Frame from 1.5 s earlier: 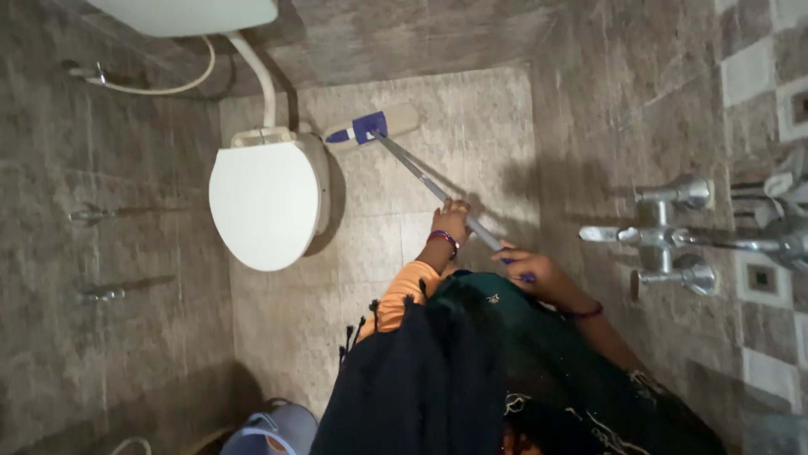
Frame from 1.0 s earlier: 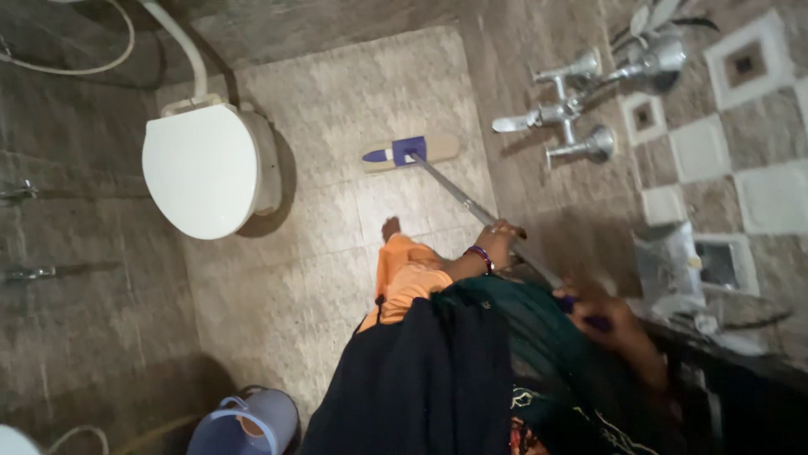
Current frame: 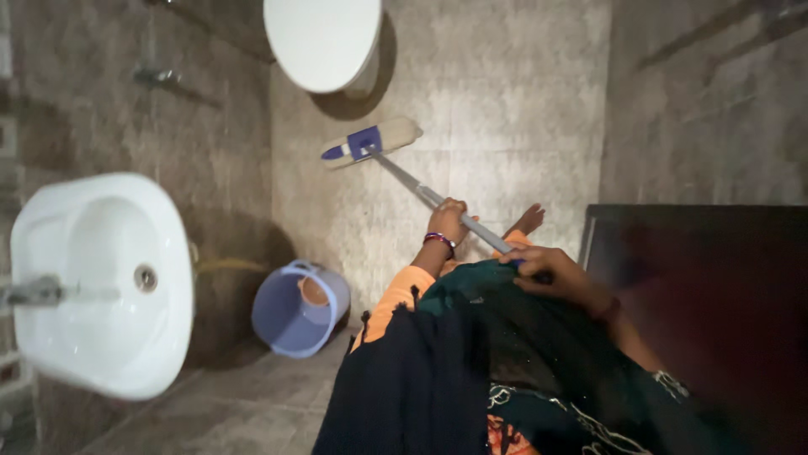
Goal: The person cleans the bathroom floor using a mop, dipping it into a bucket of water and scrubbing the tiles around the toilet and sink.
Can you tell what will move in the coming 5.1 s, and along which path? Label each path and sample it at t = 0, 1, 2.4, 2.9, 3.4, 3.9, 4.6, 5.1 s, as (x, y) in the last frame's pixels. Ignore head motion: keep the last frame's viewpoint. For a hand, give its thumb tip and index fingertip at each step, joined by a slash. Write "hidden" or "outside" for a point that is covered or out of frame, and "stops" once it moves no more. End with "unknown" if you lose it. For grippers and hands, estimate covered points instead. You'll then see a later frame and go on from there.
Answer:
flat mop with grey handle and purple-beige head: (418, 188) (564, 212) outside outside (525, 99) (567, 148) (541, 140) (366, 176)
left hand: (476, 218)/(465, 214) (600, 282)/(607, 269) (626, 20)/(635, 20) (591, 20)/(601, 10) (571, 136)/(557, 138) (612, 197)/(620, 196) (573, 202)/(581, 190) (420, 192)/(414, 191)
right hand: (515, 282)/(522, 279) (668, 386)/(684, 393) (658, 54)/(678, 58) (639, 42)/(655, 40) (670, 132)/(694, 127) (715, 237)/(714, 242) (595, 243)/(600, 248) (437, 240)/(456, 235)

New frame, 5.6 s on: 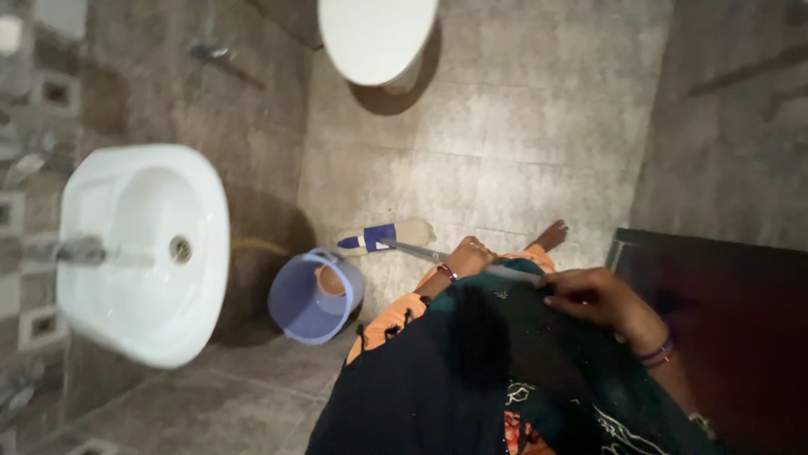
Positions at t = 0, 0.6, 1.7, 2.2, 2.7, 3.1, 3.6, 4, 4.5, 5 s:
flat mop with grey handle and purple-beige head: (427, 254) (655, 189) outside (603, 2) (679, 134) (606, 210) (426, 260) (431, 293) (599, 340) (585, 369)
left hand: (489, 260)/(490, 259) (665, 257)/(681, 256) (597, 64)/(603, 36) (630, 96)/(626, 53) (680, 219)/(691, 195) (641, 280)/(619, 262) (492, 283)/(469, 280) (497, 307)/(476, 301) (634, 395)/(647, 366) (634, 430)/(607, 401)
right hand: (553, 304)/(560, 300) (747, 367)/(754, 363) (638, 88)/(652, 88) (675, 115)/(684, 118) (734, 283)/(742, 280) (679, 359)/(694, 352) (516, 356)/(529, 353) (532, 375)/(540, 369) outside outside

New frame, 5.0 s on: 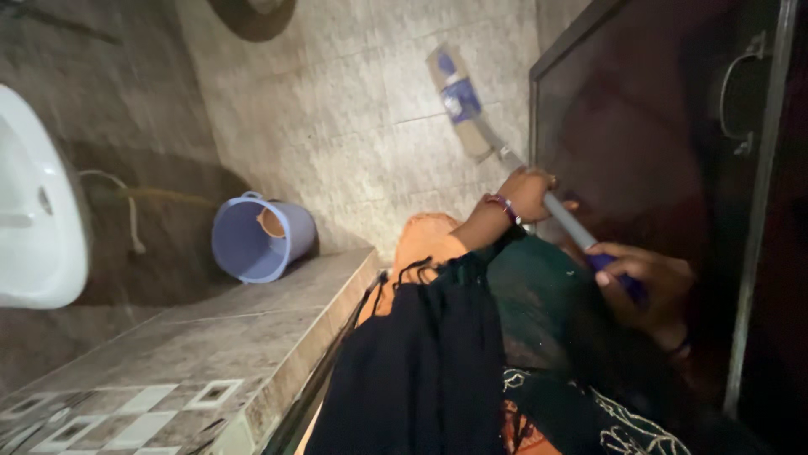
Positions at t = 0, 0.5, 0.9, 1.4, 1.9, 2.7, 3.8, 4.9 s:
flat mop with grey handle and purple-beige head: (505, 154) (373, 211) (416, 214) (520, 208) (455, 231) (372, 200) (380, 50) outside
left hand: (572, 207)/(545, 195) (446, 230)/(427, 208) (488, 243)/(476, 212) (579, 262)/(578, 235) (517, 266)/(506, 241) (433, 215)/(420, 200) (442, 98)/(434, 84) (521, 49)/(529, 15)
right hand: (598, 271)/(608, 270) (472, 244)/(468, 243) (536, 261)/(528, 253) (641, 312)/(642, 312) (567, 283)/(561, 282) (458, 217)/(454, 210) (474, 61)/(465, 68) (562, 24)/(557, 28)

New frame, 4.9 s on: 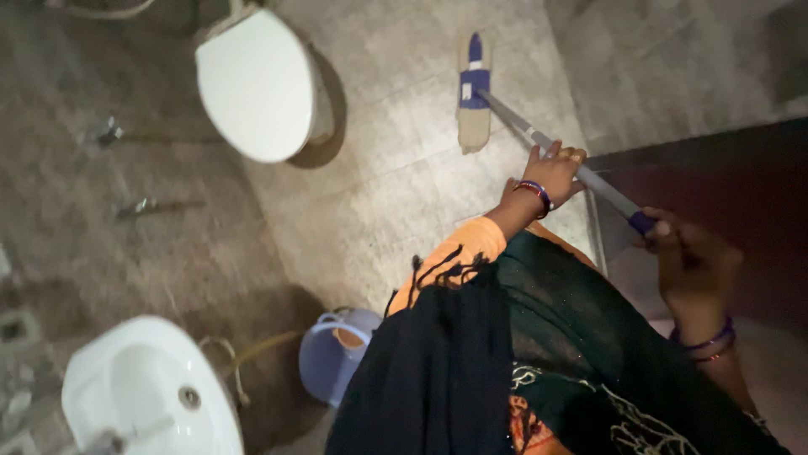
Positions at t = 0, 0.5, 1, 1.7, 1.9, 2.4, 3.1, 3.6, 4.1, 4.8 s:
flat mop with grey handle and purple-beige head: (533, 135) (527, 55) (375, 18) outside outside (528, 14) (519, 189) (368, 262) (418, 230) (470, 123)
left hand: (584, 186)/(584, 154) (571, 119)/(570, 92) (432, 57)/(420, 34) (541, 17)/outside (565, 40)/(568, 14) (555, 97)/(561, 65) (568, 231)/(559, 220) (427, 263)/(414, 251) (481, 235)/(462, 204) (510, 167)/(495, 146)
right hand: (660, 223)/(651, 220) (666, 111)/(646, 131) outside/(472, 3) outside outside/(617, 0) (578, 106)/(585, 105) (660, 252)/(649, 252) (464, 256)/(462, 265) (546, 242)/(537, 248) (541, 245)/(532, 238)

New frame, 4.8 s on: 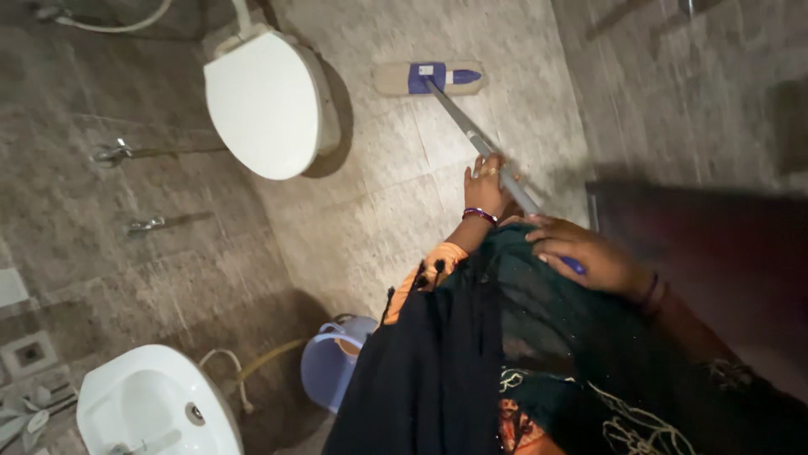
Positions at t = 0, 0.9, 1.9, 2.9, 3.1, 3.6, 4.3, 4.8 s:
flat mop with grey handle and purple-beige head: (471, 134) outside (406, 0) (521, 150) (435, 188) (380, 258) (543, 173) (491, 106)
left hand: (513, 177)/(498, 155) (522, 28)/outside (472, 57)/(453, 27) (575, 196)/(572, 174) (495, 211)/(485, 197) (436, 252)/(408, 241) (607, 227)/(605, 198) (550, 177)/(534, 140)
right hand: (544, 262)/(535, 254) (538, 25)/(532, 17) (508, 62)/(502, 53) (657, 251)/(657, 236) (564, 248)/(557, 238) (490, 266)/(481, 264) (718, 305)/(713, 294) (590, 202)/(594, 193)

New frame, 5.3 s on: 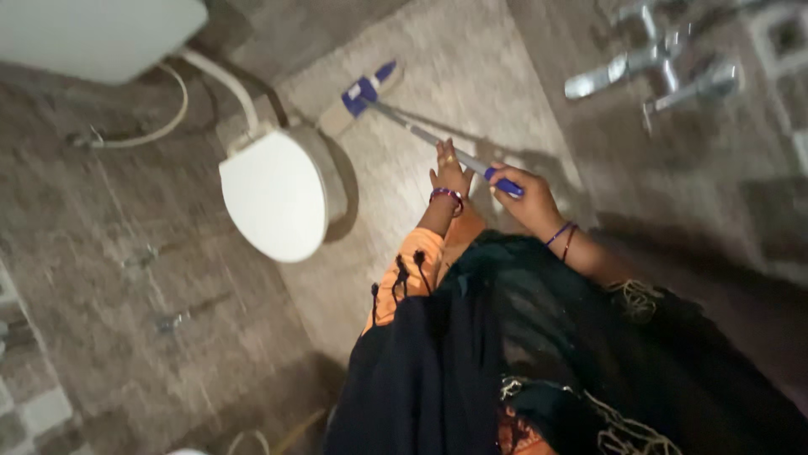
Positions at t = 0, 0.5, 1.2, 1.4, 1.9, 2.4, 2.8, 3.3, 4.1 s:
flat mop with grey handle and purple-beige head: (412, 128) (446, 19) (521, 122) (551, 177) (567, 286) (462, 379) (428, 399) (519, 346) (477, 266)
left hand: (473, 166)/(448, 135) (513, 85)/(492, 40) (571, 191)/(572, 154) (583, 232)/(582, 205) (605, 310)/(595, 289) (503, 359)/(490, 344) (472, 376)/(451, 363) (582, 348)/(560, 303) (504, 266)/(495, 249)
right hand: (495, 191)/(495, 179) (522, 78)/(528, 64) (625, 238)/(630, 222) (670, 309)/(676, 294) (782, 409)/(770, 409) (592, 410)/(579, 414) (531, 419)/(527, 426) outside (595, 340)/(580, 338)

